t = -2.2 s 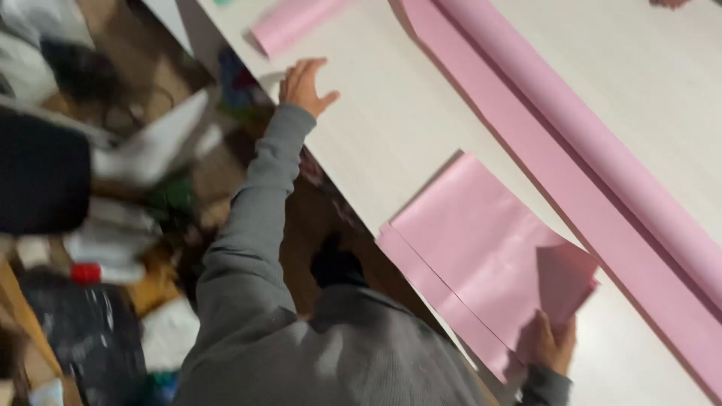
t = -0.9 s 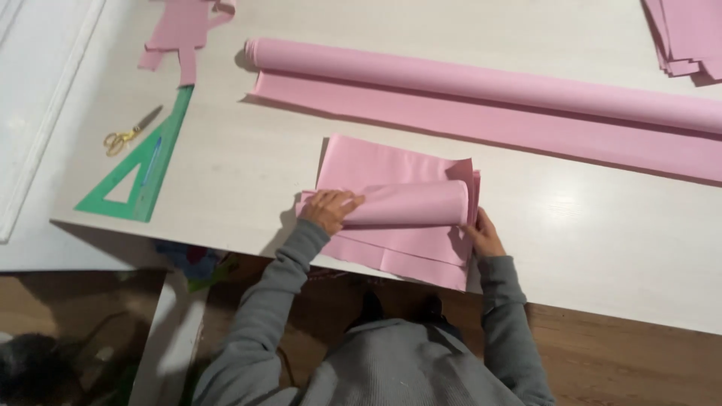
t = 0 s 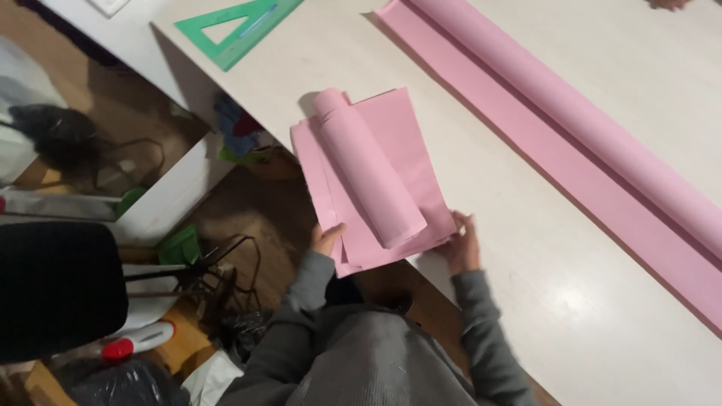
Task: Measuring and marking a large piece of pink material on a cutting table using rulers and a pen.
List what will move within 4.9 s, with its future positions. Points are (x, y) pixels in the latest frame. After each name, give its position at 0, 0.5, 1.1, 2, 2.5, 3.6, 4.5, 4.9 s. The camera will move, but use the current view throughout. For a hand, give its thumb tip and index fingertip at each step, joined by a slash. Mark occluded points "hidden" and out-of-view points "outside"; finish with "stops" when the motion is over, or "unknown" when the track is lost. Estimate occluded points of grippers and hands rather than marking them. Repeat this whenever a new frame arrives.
short pink fabric roll: (368, 169) (370, 142) (387, 124) (334, 104) (291, 149) (349, 6) (369, 3) (373, 1)
stack of pink fabric sheets: (372, 183) (360, 148) (361, 123) (317, 112) (285, 148) (339, 10) (352, 8) outside
blue pen: (255, 23) (255, 23) (255, 23) (255, 23) hidden (360, 65) (357, 83) (358, 86)
left hand: (341, 223)/(337, 214) (350, 179)/(330, 142) (338, 155)/(345, 131) (292, 116)/(286, 87) (247, 153)/(264, 140) outside outside outside
right hand: (472, 217)/(451, 213) (378, 173)/(391, 141) (344, 144)/(377, 130) (296, 124)/(311, 104) (323, 21)/(315, 7) (362, 64)/(363, 58) (354, 72)/(356, 66) (352, 69)/(354, 63)

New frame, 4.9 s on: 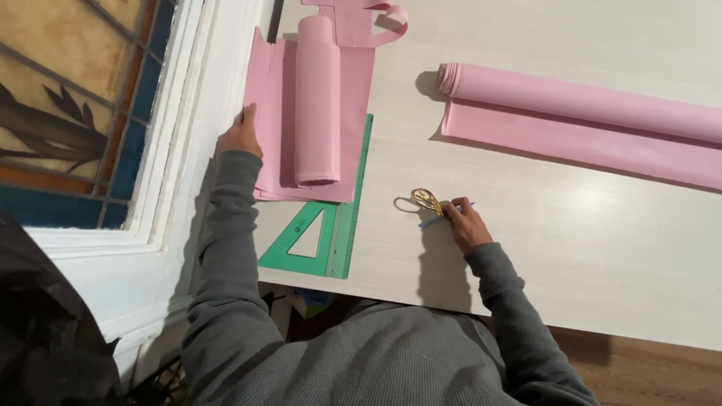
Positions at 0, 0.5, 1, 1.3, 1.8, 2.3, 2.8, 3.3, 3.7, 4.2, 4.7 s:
gold-handled scissors: (434, 205) (414, 209) (444, 179) (434, 186) (408, 185) (406, 188) (382, 204) (306, 284) (253, 276) (262, 241) (262, 241)
blue pen: (447, 215) (419, 202) (388, 165) (385, 172) (393, 175) (392, 186) (392, 186) (392, 186) (392, 186) (392, 186) (384, 207)
green straight ruler: (353, 197) (353, 197) (353, 197) (376, 183) (380, 191) (381, 191) (380, 204) (380, 204) (374, 215) (373, 228) (364, 220)
green set square: (308, 239) (308, 239) (326, 210) (332, 217) (338, 223) (341, 223) (336, 251) (336, 251) (329, 269) (324, 266) (319, 261)
left hand: (257, 144)/(247, 104) (300, 165)/(284, 134) (339, 215)/(329, 182) (346, 223)/(337, 193) (352, 229)/(344, 200) (355, 231)/(346, 201) (354, 237)/(345, 206) (324, 267)/(317, 254) (269, 268)/(260, 260) (372, 288)/(366, 246) (364, 274)/(355, 232)
right hand: (446, 215)/(442, 208) (421, 206)/(412, 201) (421, 195)/(419, 188) (415, 205)/(413, 197) (401, 201)/(400, 192) (403, 203)/(400, 195) (398, 209)/(397, 204) (340, 260)/(327, 249) (356, 254)/(358, 214) (361, 252)/(367, 218) (376, 235)/(376, 216)

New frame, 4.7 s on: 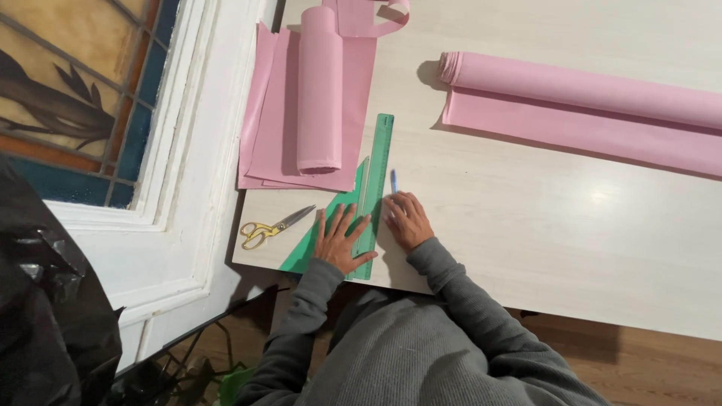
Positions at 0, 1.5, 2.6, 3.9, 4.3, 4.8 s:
blue pen: (394, 192) (577, 175) (559, 203) (548, 237) (549, 244) (559, 243)
green straight ruler: (372, 197) (363, 161) stops
green set square: (328, 235) (325, 206) stops
long pink fabric roll: (587, 112) (691, 124) (719, 134) (718, 138) (717, 124) (713, 125)
left hand: (376, 256)/(366, 215) (379, 66)/(365, 59) (499, 132)/(531, 111) (483, 49)/(503, 19) (514, 43)/(531, 5) (493, 32)/outside
right hand: (386, 217)/(386, 198) (578, 177)/(592, 152) (582, 194)/(584, 191) (572, 233)/(575, 225) (571, 236)/(573, 229) (579, 232)/(587, 232)

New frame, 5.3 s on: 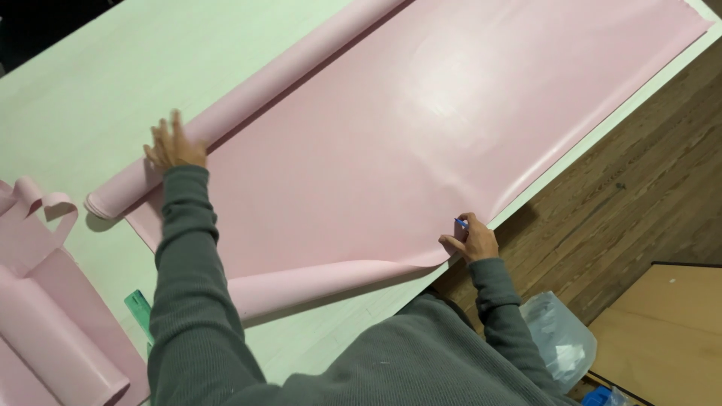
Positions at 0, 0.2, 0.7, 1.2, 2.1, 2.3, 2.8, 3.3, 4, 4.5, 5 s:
blue pen: (461, 226) (463, 223) (466, 219) (449, 212) (381, 264) (380, 259) (386, 287) (381, 351) (394, 363) (475, 376) (613, 299)
green straight ruler: (141, 314) (141, 314) (141, 314) (141, 314) (141, 314) (141, 314) (141, 314) (141, 314) outside (401, 334) (531, 250)
long pink fabric roll: (395, 133) (387, 129) (391, 130) (397, 139) (394, 144) (400, 144) (441, 104) stops
left hand: (198, 138)/(168, 112) (263, 167)/(246, 136) (257, 171)/(234, 141) (378, 334)/(361, 282) (350, 360)/(311, 356) (344, 360)/(308, 355) (337, 392)/(318, 388) (276, 403)/outside outside outside/(459, 401) (581, 311)/(590, 294)
right hand: (440, 238)/(464, 217) (441, 238)/(464, 217) (443, 239)/(467, 214) (441, 237)/(453, 207) (395, 287)/(371, 258) (393, 287)/(370, 255) (395, 299)/(380, 284) (391, 353)/(372, 346) (401, 369)/(392, 359) (481, 376)/(450, 358) (589, 303)/(577, 281)

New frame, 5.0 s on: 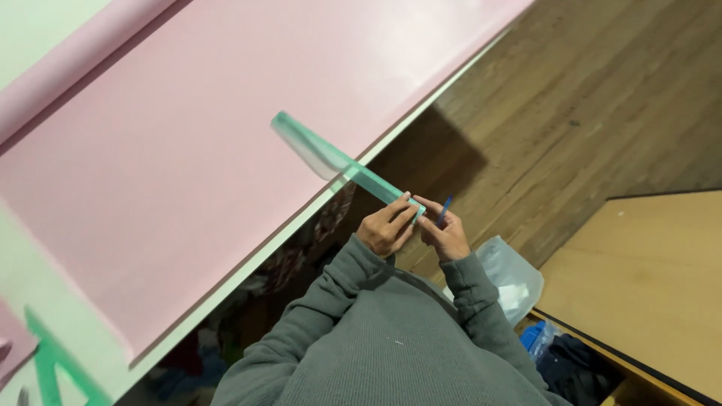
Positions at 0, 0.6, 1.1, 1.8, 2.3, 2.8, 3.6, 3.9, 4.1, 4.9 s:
blue pen: (443, 212) (532, 83) (558, 33) outside outside outside outside outside outside outside
green straight ruler: (350, 165) (430, 33) outside outside outside outside outside outside outside outside
left hand: (410, 224)/(412, 206) (450, 51)/(432, 15) outside outside outside outside outside outside outside outside
right hand: (421, 218)/(416, 199) (502, 79)/(500, 72) (529, 34)/(545, 18) outside outside outside outside outside outside outside

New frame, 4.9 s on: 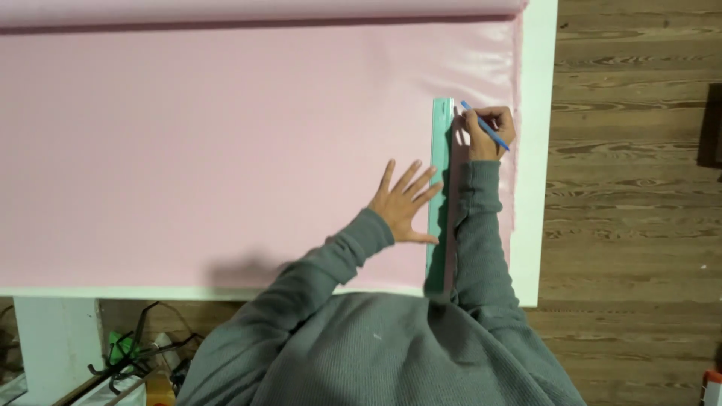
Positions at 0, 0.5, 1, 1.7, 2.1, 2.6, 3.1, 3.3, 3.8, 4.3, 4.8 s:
blue pen: (485, 126) (562, 106) (676, 216) (466, 138) (458, 138) (458, 137) (459, 140) (460, 140) (542, 182) (608, 305) (586, 323)
green straight ruler: (440, 197) (434, 196) (433, 193) (432, 196) (429, 195) (429, 194) (430, 195) (431, 195) (430, 208) (418, 182) (348, 170)
left hand: (435, 245)/(439, 182) (428, 252)/(433, 189) (428, 253)/(434, 191) (427, 249)/(431, 190) (425, 251)/(430, 194) (426, 249)/(429, 193) (427, 250)/(431, 193) (426, 249)/(431, 192) (425, 252)/(431, 192) (413, 225)/(419, 163) (330, 209)/(318, 167)
right hand: (471, 111)/(481, 111) (548, 115)/(563, 104) (686, 219)/(689, 204) (459, 120)/(469, 126) (451, 123)/(461, 133) (451, 123)/(460, 132) (452, 124)/(461, 134) (452, 125)/(461, 135) (553, 168)/(542, 161) (632, 319)/(618, 288) (591, 310)/(594, 304)

